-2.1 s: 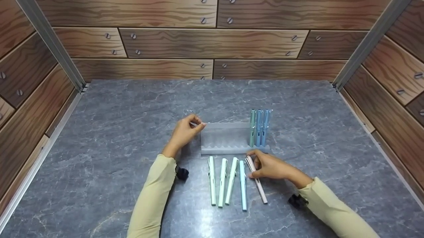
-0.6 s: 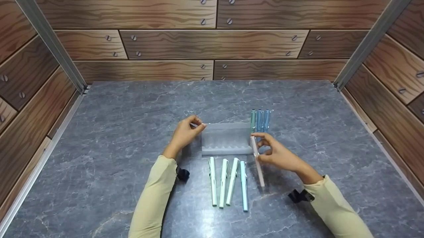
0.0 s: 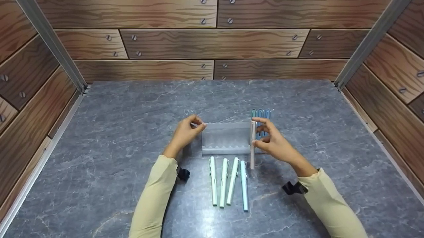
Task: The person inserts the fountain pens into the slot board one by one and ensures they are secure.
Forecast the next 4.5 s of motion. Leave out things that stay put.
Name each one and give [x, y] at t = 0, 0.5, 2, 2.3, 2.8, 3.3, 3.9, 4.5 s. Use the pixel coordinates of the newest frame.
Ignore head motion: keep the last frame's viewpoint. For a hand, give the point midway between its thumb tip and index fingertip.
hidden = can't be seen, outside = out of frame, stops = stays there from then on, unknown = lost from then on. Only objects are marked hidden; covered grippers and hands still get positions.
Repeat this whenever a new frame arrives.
pale pink fountain pen: [252, 145] [250, 136] [250, 133] [249, 133] [248, 132] [247, 128] stops
right hand: [257, 133] [257, 126] [255, 125] [254, 127] [255, 125] [256, 123] [256, 133] [251, 156]

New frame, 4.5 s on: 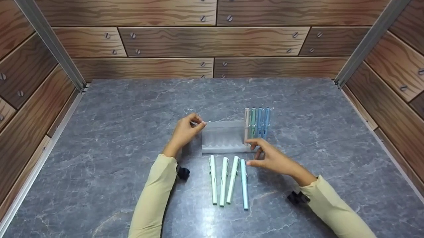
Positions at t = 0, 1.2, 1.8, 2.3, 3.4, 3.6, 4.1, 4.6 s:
light blue fountain pen: [244, 184] [244, 184] [245, 184] [244, 184] [254, 171] [253, 169] [251, 160] [249, 150]
right hand: [251, 154] [250, 171] [250, 171] [249, 170] [257, 158] [258, 155] [257, 147] [254, 138]

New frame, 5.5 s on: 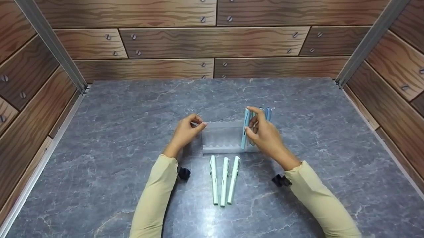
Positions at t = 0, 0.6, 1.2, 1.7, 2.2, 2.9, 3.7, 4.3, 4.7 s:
right hand: [251, 121] [250, 120] [248, 123] [247, 122] [249, 124] [246, 144] [246, 161] [243, 166] [243, 166]

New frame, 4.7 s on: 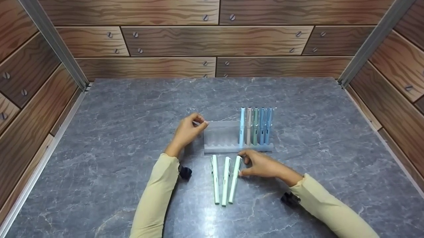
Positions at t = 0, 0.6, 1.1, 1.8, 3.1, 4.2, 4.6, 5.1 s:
pale green fountain pen: [235, 179] [235, 179] [232, 181] [234, 180] [241, 171] [240, 143] [238, 133] [237, 128]
right hand: [245, 166] [245, 167] [245, 167] [242, 167] [247, 158] [247, 133] [245, 125] [243, 121]

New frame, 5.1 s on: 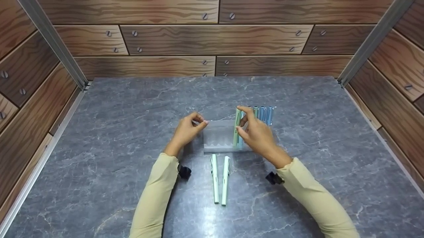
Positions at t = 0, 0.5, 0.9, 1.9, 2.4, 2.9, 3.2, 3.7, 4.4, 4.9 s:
right hand: [243, 120] [241, 121] [241, 121] [242, 119] [240, 129] [238, 143] [237, 154] [236, 165] [234, 167] [232, 166]

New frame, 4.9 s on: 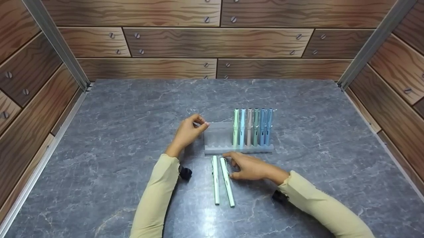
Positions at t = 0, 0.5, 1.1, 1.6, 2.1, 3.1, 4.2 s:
mint green fountain pen: [227, 182] [227, 182] [232, 176] [234, 171] [236, 168] [238, 151] [235, 133]
right hand: [232, 168] [232, 168] [235, 163] [238, 158] [243, 155] [246, 141] [244, 124]

